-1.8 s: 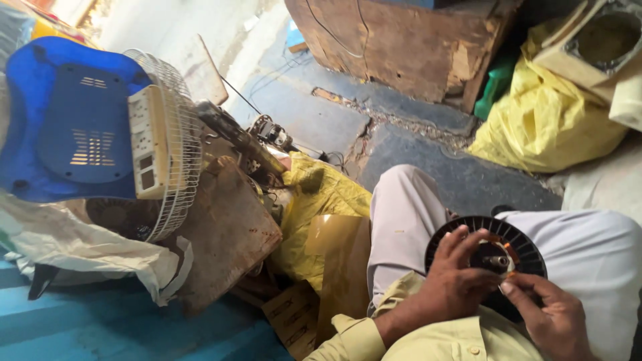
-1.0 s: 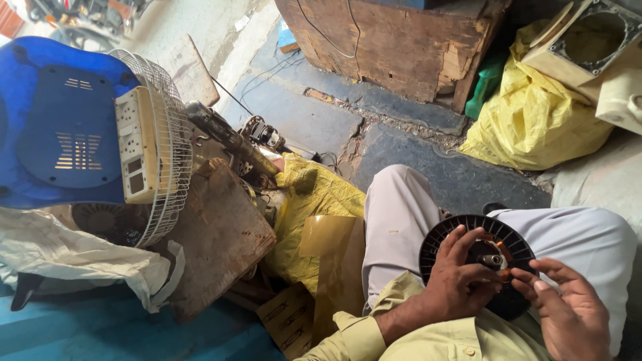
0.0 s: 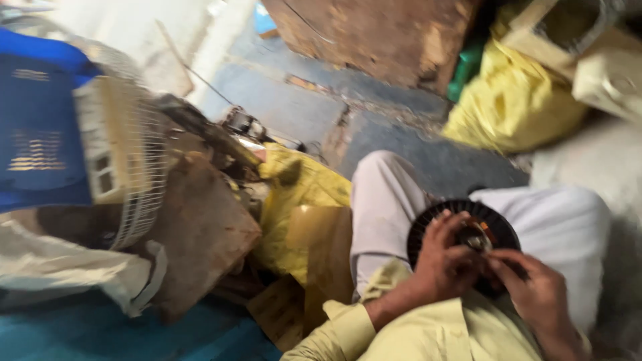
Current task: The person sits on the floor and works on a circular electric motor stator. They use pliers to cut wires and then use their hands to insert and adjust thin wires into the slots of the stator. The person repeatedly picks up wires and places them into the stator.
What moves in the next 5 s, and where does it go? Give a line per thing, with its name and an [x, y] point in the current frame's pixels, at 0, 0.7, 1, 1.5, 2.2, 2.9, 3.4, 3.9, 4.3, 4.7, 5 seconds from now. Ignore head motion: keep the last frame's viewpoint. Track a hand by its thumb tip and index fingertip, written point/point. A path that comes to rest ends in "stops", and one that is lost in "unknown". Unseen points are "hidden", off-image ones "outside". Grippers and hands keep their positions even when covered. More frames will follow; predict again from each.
left hand: [478, 270]/[479, 260] [491, 265]/[488, 256] [489, 263]/[487, 255] [489, 264]/[487, 254] [489, 267]/[491, 258] [485, 264]/[486, 256] [485, 266]/[486, 258] [490, 266]/[491, 255] [486, 266]/[487, 257] stops
right hand: [496, 265]/[493, 255] [501, 265]/[502, 254] [513, 262]/[509, 252] [511, 265]/[505, 254] [506, 265]/[504, 252] [512, 259]/[512, 248] [513, 260]/[512, 249] [508, 263]/[506, 250] [509, 262]/[508, 251] [511, 263]/[510, 252] [506, 265]/[506, 253]

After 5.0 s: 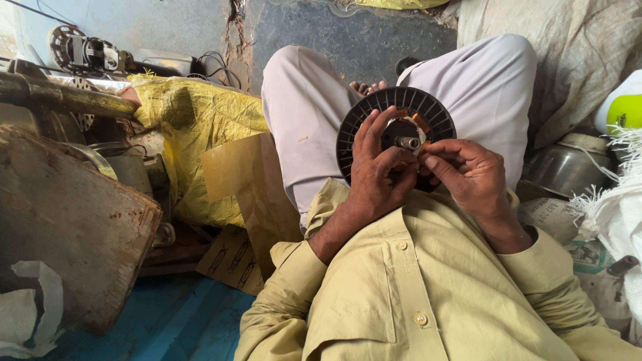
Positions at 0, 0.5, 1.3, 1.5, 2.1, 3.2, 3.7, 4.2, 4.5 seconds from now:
copper-wound motor stator with black ribbed disc: [401, 138] [401, 142] [398, 153] [395, 153] [399, 150] [397, 161] [396, 155] stops
left hand: [414, 168]/[410, 159] [412, 170]/[407, 158] [402, 184]/[400, 176] [402, 182]/[399, 178] [408, 181]/[398, 176] [391, 183]/[390, 165] [345, 162]/[344, 156] [212, 146]/[206, 142] [228, 141]/[224, 143]
right hand: [432, 160]/[430, 147] [429, 160]/[427, 148] [418, 172]/[421, 160] [415, 170]/[419, 158] [409, 168]/[418, 159] [402, 167]/[408, 146] [422, 160]/[429, 135] [484, 133]/[492, 125] [480, 138]/[487, 130]

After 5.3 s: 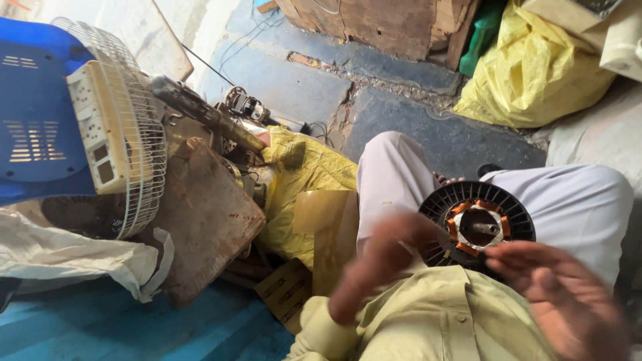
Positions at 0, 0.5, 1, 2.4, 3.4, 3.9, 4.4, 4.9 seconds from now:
copper-wound motor stator with black ribbed disc: [478, 227] [478, 227] [478, 234] [486, 224] [486, 221] [487, 221] stops
left hand: [416, 241]/[429, 236] [490, 279]/[500, 262] [475, 274]/[477, 257] [433, 216]/[435, 209] [455, 233]/[464, 227] [495, 253]/[493, 236] [490, 253]/[489, 246] [487, 239]/[485, 234]
right hand: [544, 271]/[515, 253] [506, 273]/[488, 260] [551, 264]/[537, 269] [549, 264]/[545, 253] [487, 249]/[489, 236] [505, 248]/[509, 239] [514, 247]/[520, 240] [528, 260]/[534, 255]

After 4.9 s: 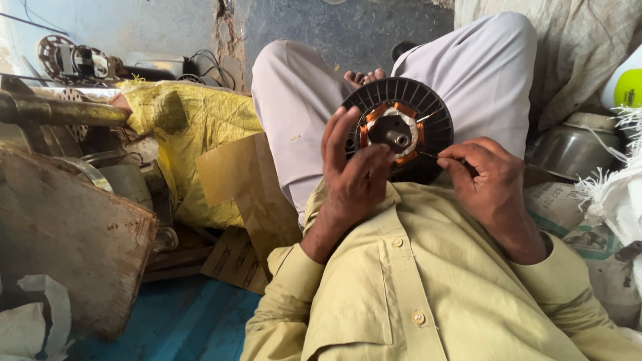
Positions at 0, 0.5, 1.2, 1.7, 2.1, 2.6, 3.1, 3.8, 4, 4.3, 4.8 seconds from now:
left hand: [394, 154]/[390, 150] [424, 164]/[423, 156] [420, 166]/[422, 158] [420, 168]/[422, 158] [420, 169]/[421, 159] [419, 169]/[421, 159] [421, 168]/[421, 160] [422, 160]/[420, 148] stops
right hand: [439, 158]/[443, 151] [434, 155]/[435, 151] [450, 143]/[448, 139] [445, 146]/[446, 139] [440, 150]/[441, 141] [441, 149]/[442, 141] [444, 147]/[445, 139] [443, 148]/[444, 139] [439, 151]/[440, 142] [438, 152]/[438, 142] [434, 154]/[433, 146]

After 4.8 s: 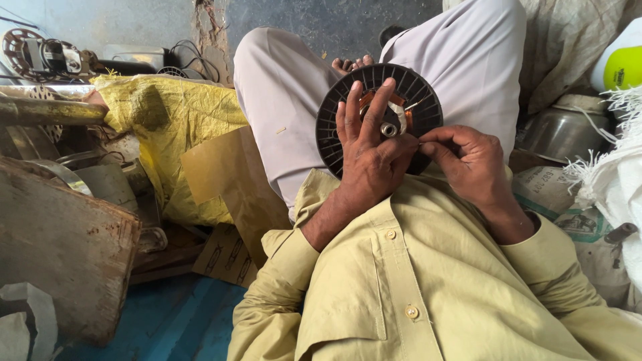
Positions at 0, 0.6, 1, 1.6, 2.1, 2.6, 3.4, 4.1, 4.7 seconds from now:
left hand: [414, 148]/[413, 145] [406, 145]/[405, 148] [407, 153]/[407, 146] [409, 156]/[406, 147] [392, 150]/[385, 136] [391, 149]/[386, 143] [392, 149]/[395, 142] [387, 150]/[387, 143] [405, 150]/[407, 140]
right hand: [426, 145]/[425, 137] [424, 143]/[428, 134] [418, 156]/[426, 154] [420, 152]/[423, 150] [464, 129]/[465, 104] [459, 136]/[454, 113] [448, 136]/[466, 109] [458, 146]/[466, 120] [414, 149]/[414, 136]

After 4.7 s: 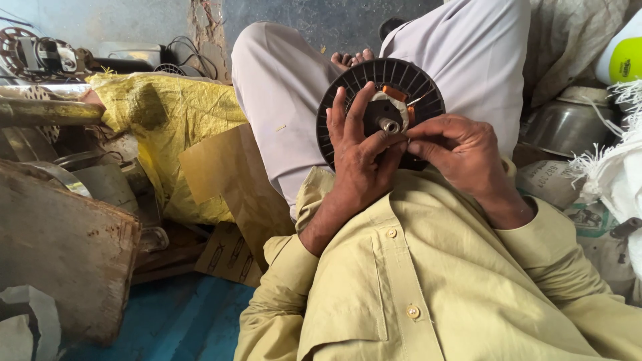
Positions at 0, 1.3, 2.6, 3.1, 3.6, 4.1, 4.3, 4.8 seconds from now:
right hand: [412, 145]/[411, 132] [423, 125]/[425, 116] [422, 130]/[426, 119] [419, 130]/[421, 121] [416, 134]/[419, 123] [408, 137]/[414, 127] [405, 138]/[411, 128] [396, 136]/[404, 125]

